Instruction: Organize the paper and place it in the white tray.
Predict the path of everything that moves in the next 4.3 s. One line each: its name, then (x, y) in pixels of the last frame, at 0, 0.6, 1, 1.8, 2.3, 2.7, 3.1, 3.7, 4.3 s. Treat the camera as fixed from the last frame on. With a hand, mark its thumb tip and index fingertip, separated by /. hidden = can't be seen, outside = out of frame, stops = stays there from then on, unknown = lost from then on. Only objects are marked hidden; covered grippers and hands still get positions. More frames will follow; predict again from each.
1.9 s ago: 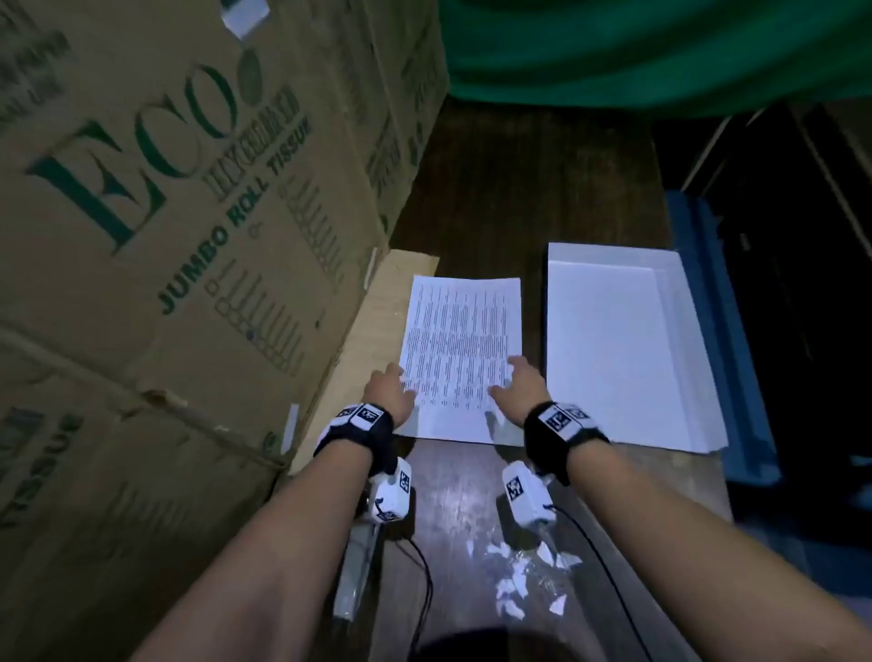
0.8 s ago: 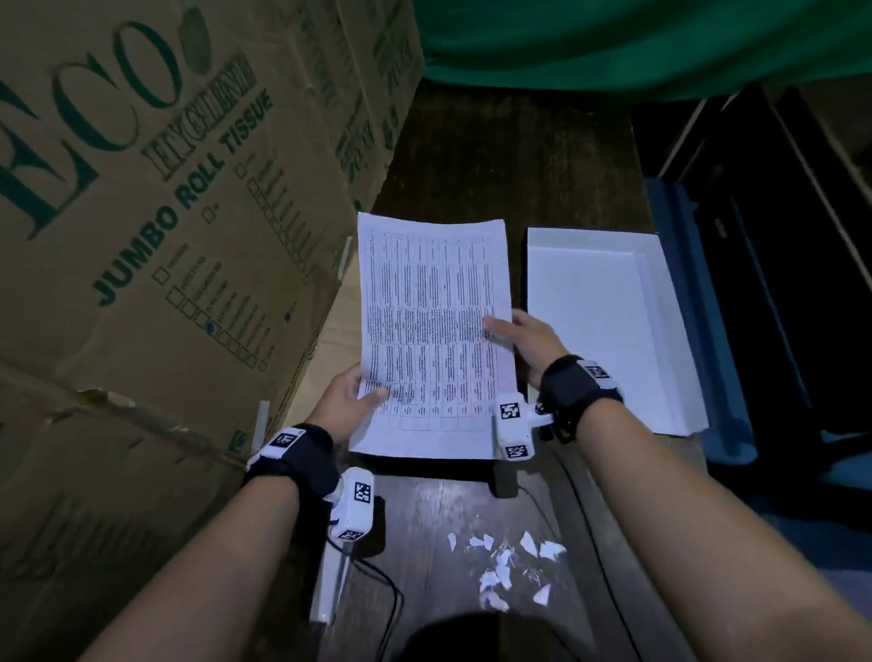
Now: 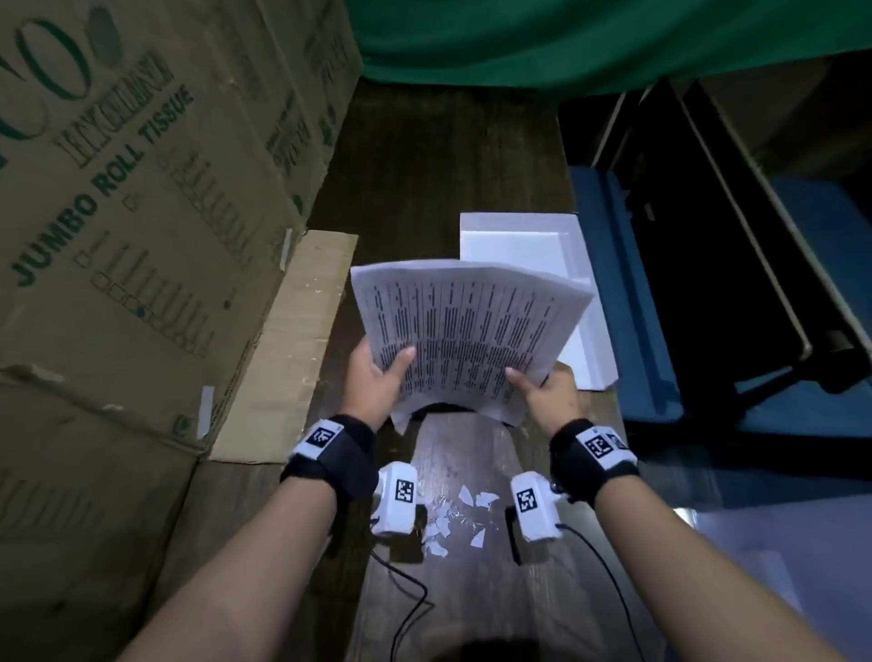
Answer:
stack of printed paper sheets: (466, 338) (402, 262) (445, 309) (470, 379) (470, 375) (448, 329) (445, 333) (457, 327) (446, 351)
left hand: (409, 347)/(403, 328) (366, 306)/(367, 296) (354, 350)/(356, 345) (385, 382)/(365, 382) (384, 385)/(378, 376) (376, 296)/(393, 296) (403, 284)/(407, 290) (375, 268)/(378, 259) (370, 316)/(372, 255)
right hand: (508, 367)/(511, 360) (527, 339)/(533, 344) (548, 311)/(540, 323) (552, 395)/(549, 387) (548, 392)/(548, 380) (511, 311)/(548, 250) (500, 271)/(476, 208) (556, 267)/(553, 257) (550, 320)/(529, 263)

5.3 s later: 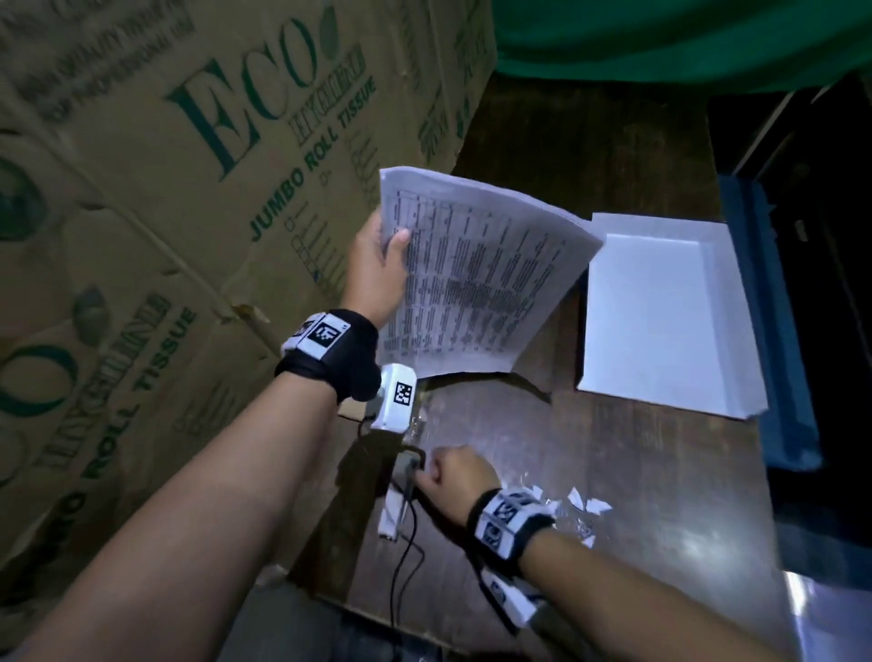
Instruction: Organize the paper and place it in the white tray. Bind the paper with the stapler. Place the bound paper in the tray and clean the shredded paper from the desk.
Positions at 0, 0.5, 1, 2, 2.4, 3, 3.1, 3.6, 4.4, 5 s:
stack of printed paper sheets: (477, 277) (451, 293) (609, 299) (698, 364) (689, 374) (620, 297) (593, 290) (473, 244) (644, 278) (656, 299)
light gray stapler: (398, 494) (420, 476) (726, 334) (803, 173) (793, 161) (820, 113) (825, 149) (431, 495) stops
left hand: (404, 228)/(416, 217) (380, 241)/(390, 232) (549, 245)/(566, 239) (649, 289)/(670, 276) (640, 293)/(662, 275) (583, 261)/(602, 265) (537, 243)/(554, 243) (412, 208)/(417, 192) (606, 217)/(614, 206) (605, 315)/(621, 285)
right hand: (413, 468)/(432, 482) (407, 475)/(418, 458) (743, 356)/(758, 290) (810, 100)/(820, 116) (793, 71)/(781, 120) outside outside (415, 453)/(448, 454) (703, 371)/(697, 358) (732, 355)/(732, 340)

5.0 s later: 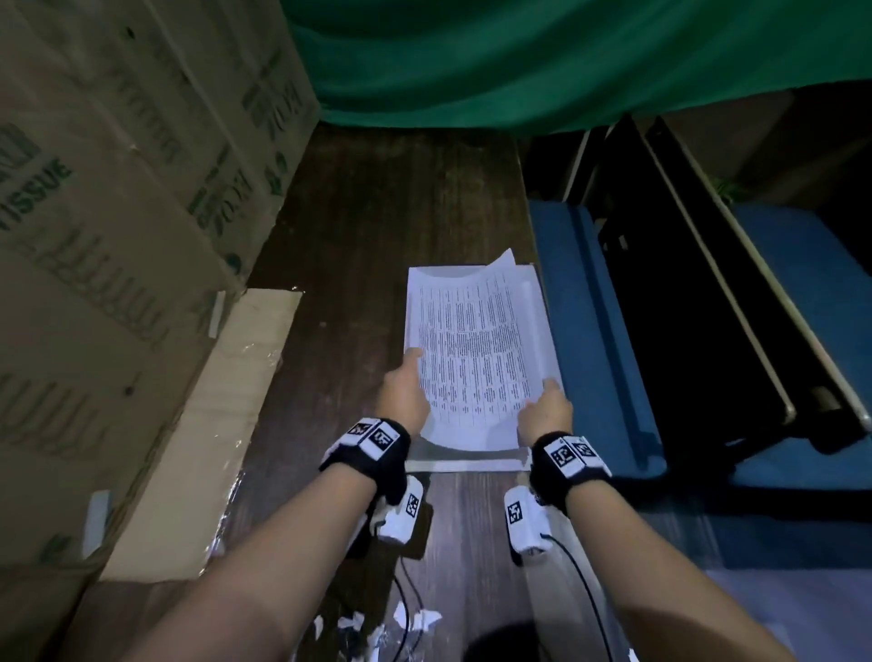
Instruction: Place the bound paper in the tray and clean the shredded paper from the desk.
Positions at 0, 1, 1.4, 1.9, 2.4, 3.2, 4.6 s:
pile of white paper scraps: (379, 629) (379, 629) (413, 637) (499, 607) (488, 606) (478, 615) (654, 619)
white plastic bin: hidden hidden hidden (592, 606) (563, 595) (631, 575) (646, 592)
left hand: (409, 390)/(424, 352) (346, 606)/(316, 561) outside/(367, 584) (541, 637)/(470, 538) outside/(477, 557) outside/(383, 613) (682, 600)/(597, 528)
right hand: (539, 409)/(541, 390) (543, 511)/(535, 483) (696, 627)/(681, 595) (669, 661)/(663, 640) (586, 625)/(595, 621) (685, 638)/(682, 639) (714, 653)/outside

